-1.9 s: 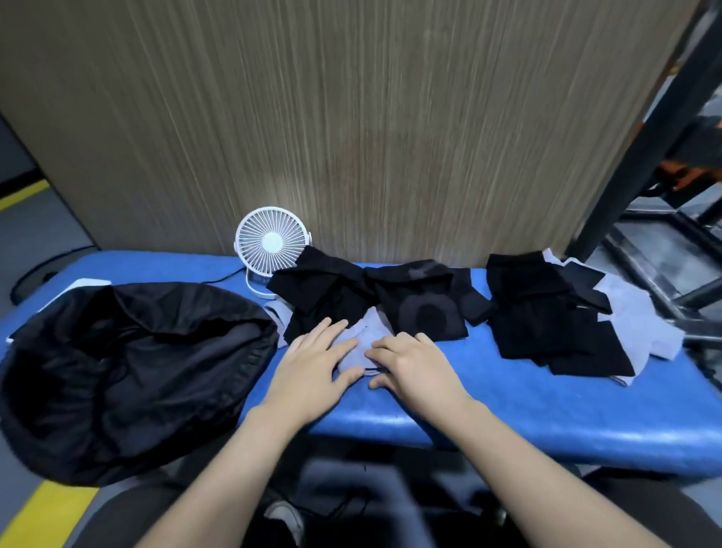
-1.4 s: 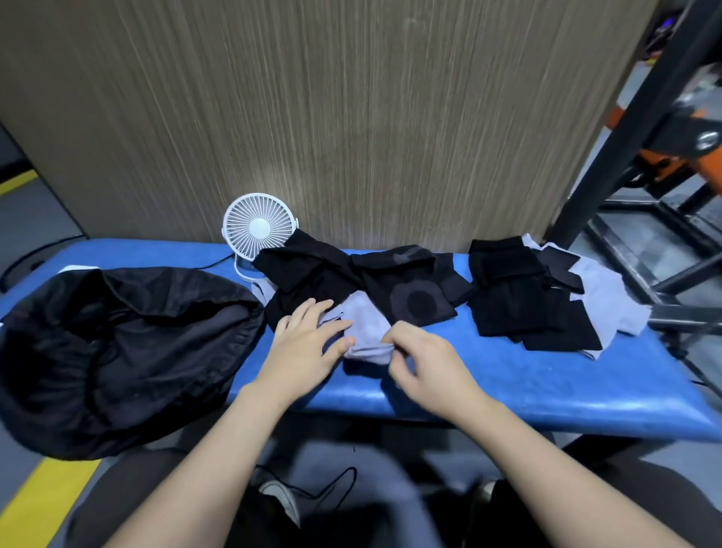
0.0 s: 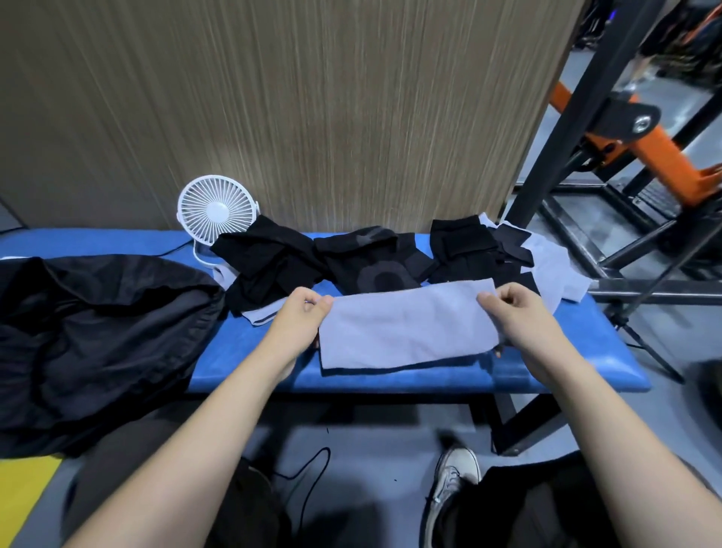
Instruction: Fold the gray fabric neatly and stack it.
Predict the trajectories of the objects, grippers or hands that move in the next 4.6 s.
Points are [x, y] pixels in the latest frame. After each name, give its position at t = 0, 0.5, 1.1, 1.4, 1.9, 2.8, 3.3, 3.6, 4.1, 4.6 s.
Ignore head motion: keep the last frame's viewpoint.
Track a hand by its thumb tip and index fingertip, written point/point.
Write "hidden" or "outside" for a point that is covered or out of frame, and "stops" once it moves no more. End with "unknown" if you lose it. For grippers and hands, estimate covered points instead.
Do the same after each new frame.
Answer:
gray fabric knee sleeve: [408, 327] [406, 334] [353, 332] [347, 342] [361, 339] [377, 328] [349, 336] [345, 335] [347, 348] [347, 348]
gray fabric knee sleeve: [259, 312] [259, 312] [259, 312] [259, 312] [259, 312] [259, 312] [259, 312] [280, 303] [266, 294] [278, 289]
left hand: [330, 298]/[324, 307] [358, 339]/[362, 319] [337, 316]/[330, 293] [336, 336]/[340, 289] [340, 327]/[349, 294] [355, 327]/[341, 300] [351, 334]/[346, 310] [276, 317]/[269, 297] [254, 294]/[254, 296] [228, 234]/[233, 238]
right hand: [481, 293]/[494, 309] [467, 308]/[453, 286] [323, 369]/[322, 329] [375, 329]/[372, 312] [377, 323]/[392, 322] [397, 319]/[392, 283] [380, 346]/[371, 328] [377, 332]/[372, 317] [373, 331]/[368, 316] [329, 318]/[332, 297]

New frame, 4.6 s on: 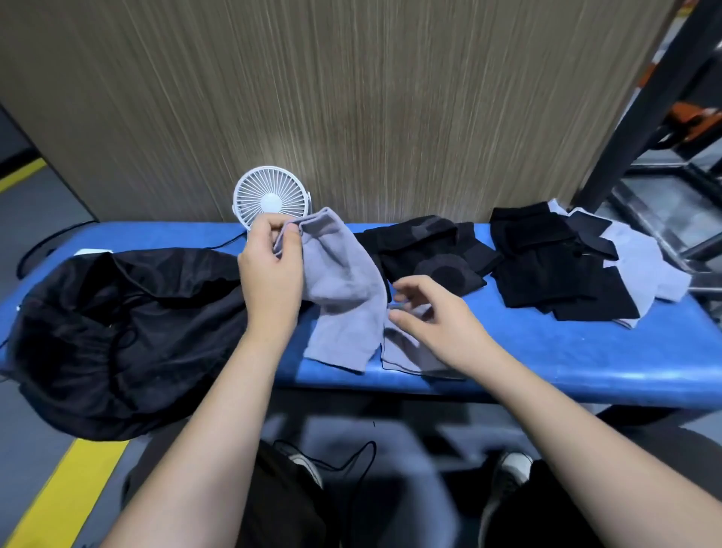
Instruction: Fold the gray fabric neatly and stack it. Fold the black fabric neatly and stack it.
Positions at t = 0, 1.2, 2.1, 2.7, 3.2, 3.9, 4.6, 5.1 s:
gray fabric knee sleeve: [415, 350] [415, 350] [415, 350] [415, 350] [415, 350] [448, 374] [410, 377] [401, 383]
gray fabric knee sleeve: [342, 285] [436, 300] [479, 326] [436, 333] [438, 333] [437, 334] [404, 336] [395, 342]
black fabric knee sleeve: [324, 252] [324, 252] [324, 252] [324, 252] [324, 252] [324, 252] [324, 252] [339, 287]
left hand: [289, 227]/[294, 231] [350, 289]/[368, 279] [389, 321]/[390, 301] [403, 316]/[394, 308] [407, 319]/[396, 325] [408, 331]/[408, 308] [343, 301]/[342, 287] [317, 273]/[313, 265]
right hand: [391, 315]/[393, 293] [502, 274]/[508, 247] [526, 276]/[520, 281] [467, 291]/[460, 283] [462, 325]/[469, 283] [459, 345]/[447, 313] [424, 349]/[417, 317] [417, 356]/[410, 322]

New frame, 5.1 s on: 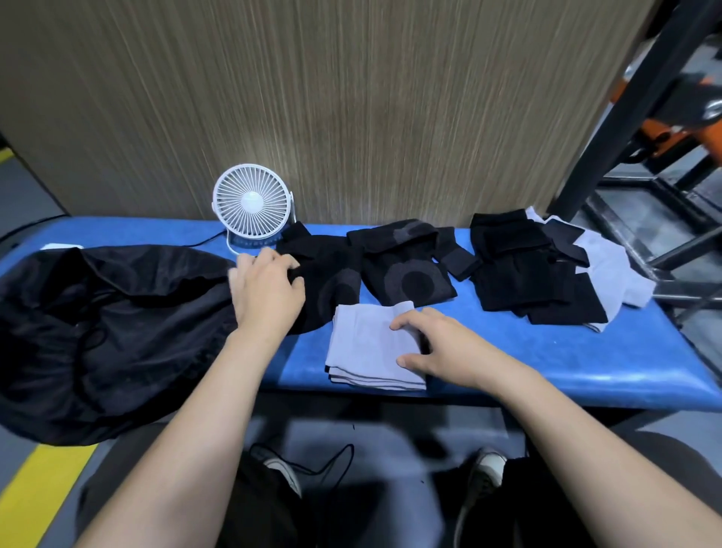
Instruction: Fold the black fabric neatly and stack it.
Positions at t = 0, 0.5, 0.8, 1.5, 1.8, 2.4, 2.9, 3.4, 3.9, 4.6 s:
gray fabric knee sleeve: [376, 384] [303, 379] [281, 370] stops
gray fabric knee sleeve: [373, 343] [302, 338] [284, 333] [295, 330] stops
black fabric knee sleeve: [319, 288] [268, 259] [234, 241] [332, 256] [402, 274] [488, 342] [455, 348] [429, 358] [431, 352] [430, 360]
left hand: [298, 274]/[293, 265] [250, 224]/[244, 211] [236, 226]/[242, 208] [276, 286]/[288, 277] [330, 309]/[331, 305] [405, 367]/[407, 354] [393, 344]/[401, 320] [389, 321]/[383, 324] [401, 333]/[402, 320] [370, 248]/[368, 233]
right hand: [396, 357]/[389, 324] [330, 344]/[322, 311] [310, 313]/[309, 296] [400, 249]/[400, 242] [481, 275]/[480, 233] [553, 337]/[528, 319] [488, 321]/[476, 315] [405, 337]/[395, 312] [444, 347]/[438, 329] [431, 244]/[445, 250]

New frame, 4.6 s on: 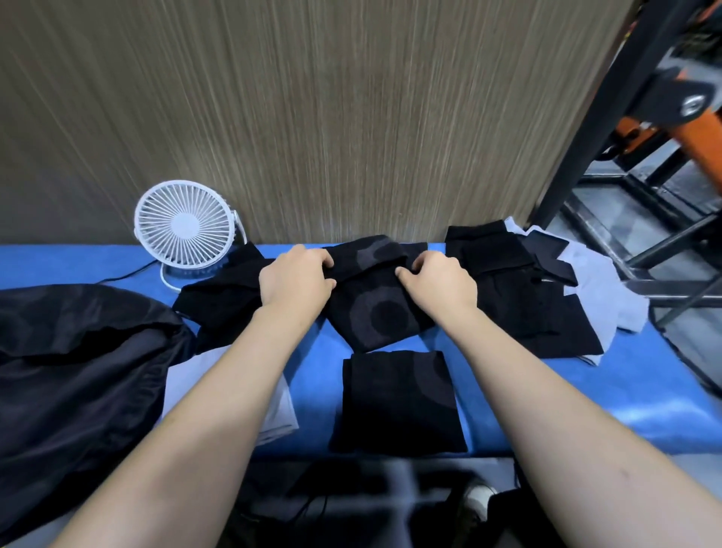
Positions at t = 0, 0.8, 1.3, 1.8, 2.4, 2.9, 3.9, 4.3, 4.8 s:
black fabric knee sleeve: [363, 258] [390, 247] [415, 315] [401, 330] [411, 324] [468, 387] [414, 421] [419, 404] [418, 400]
left hand: [331, 274]/[329, 256] [314, 273]/[317, 262] [321, 284]/[318, 273] [296, 317]/[316, 326] [327, 324]/[344, 305] [380, 385]/[395, 386] [350, 373]/[366, 391] [400, 393]/[366, 396] [388, 382]/[368, 387]
right hand: [401, 266]/[418, 272] [465, 266]/[463, 252] [519, 294]/[534, 287] [497, 323]/[528, 324] [514, 336]/[497, 310] [588, 370]/[568, 368] [380, 396]/[374, 372] [481, 356]/[465, 356] [461, 378]/[456, 358]

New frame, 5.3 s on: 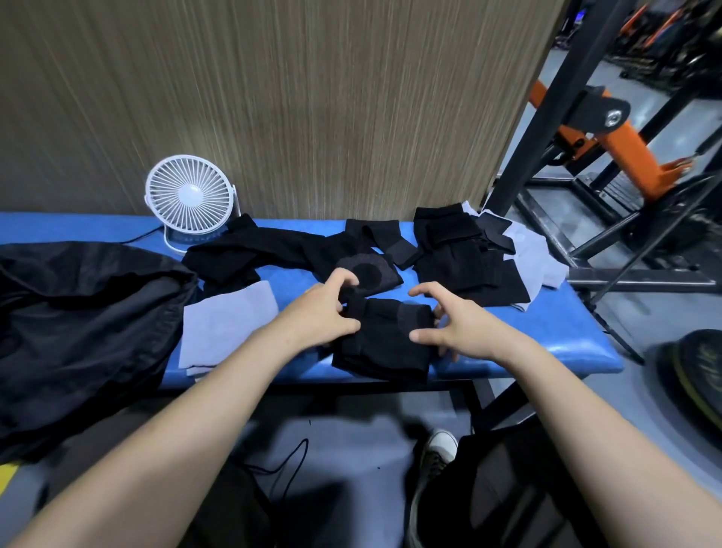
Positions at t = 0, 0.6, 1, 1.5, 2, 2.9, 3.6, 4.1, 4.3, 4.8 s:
black fabric knee sleeve: [386, 336] [361, 335] stops
black fabric knee sleeve: [361, 267] [353, 268] [353, 271] [361, 270] [361, 274] [374, 257] [363, 264] [341, 250] [338, 235] [362, 281]
left hand: [357, 321]/[357, 286] [329, 291]/[328, 282] [326, 259]/[317, 239] [350, 248]/[348, 239] [366, 260]/[336, 250] [310, 257]/[324, 237] [329, 252]/[336, 243] [323, 243]/[324, 238] [314, 227]/[318, 223] [336, 272]/[313, 275]
right hand: [413, 335]/[410, 298] [381, 294]/[390, 286] [378, 283]/[386, 274] [397, 273]/[383, 275] [369, 273]/[379, 268] [434, 277]/[420, 259] [388, 245]/[384, 219] [371, 252]/[367, 243] [371, 240]/[377, 228] [395, 276]/[376, 253]

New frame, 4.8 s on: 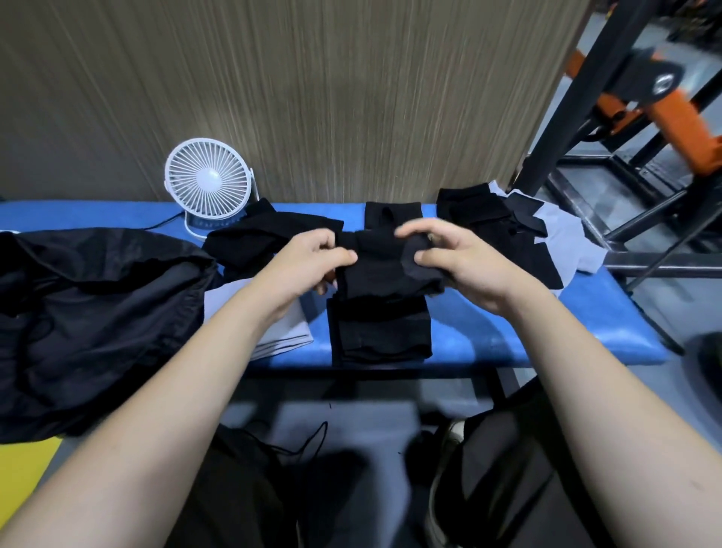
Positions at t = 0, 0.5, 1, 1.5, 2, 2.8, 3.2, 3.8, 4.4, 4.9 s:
gray fabric knee sleeve: [282, 349] [282, 349] [282, 349] [282, 349] [292, 339] [321, 304] stops
gray fabric knee sleeve: [274, 322] [274, 322] [274, 322] [267, 322] [274, 305] [303, 277] stops
black fabric knee sleeve: [380, 358] [380, 358] [363, 333] [357, 329] [360, 331] hidden hidden hidden hidden hidden
black fabric knee sleeve: [381, 328] [381, 328] [363, 325] [357, 321] [360, 325] hidden hidden hidden hidden hidden
black fabric knee sleeve: [384, 264] [395, 315] [361, 290] [344, 286] [340, 290] [407, 283] [428, 274] stops
black fabric knee sleeve: [479, 218] [479, 218] [479, 218] [479, 218] [479, 218] [479, 218] [479, 218] [487, 230] [483, 227] [448, 207]
left hand: [355, 255]/[332, 259] [363, 304]/[347, 281] [338, 276]/[341, 274] [302, 283]/[288, 257] [286, 343]/[291, 289] [350, 266]/[344, 264] [430, 252]/[431, 256] [476, 274]/[474, 247] [454, 216]/[463, 213] [436, 179]/[448, 183]
right hand: [418, 259]/[398, 235] [421, 316]/[418, 294] [387, 308]/[383, 277] [366, 275]/[360, 251] [345, 306]/[324, 275] [389, 279]/[380, 263] [467, 277]/[461, 267] [507, 259]/[501, 253] [496, 246]/[505, 237] [456, 239]/[476, 195]

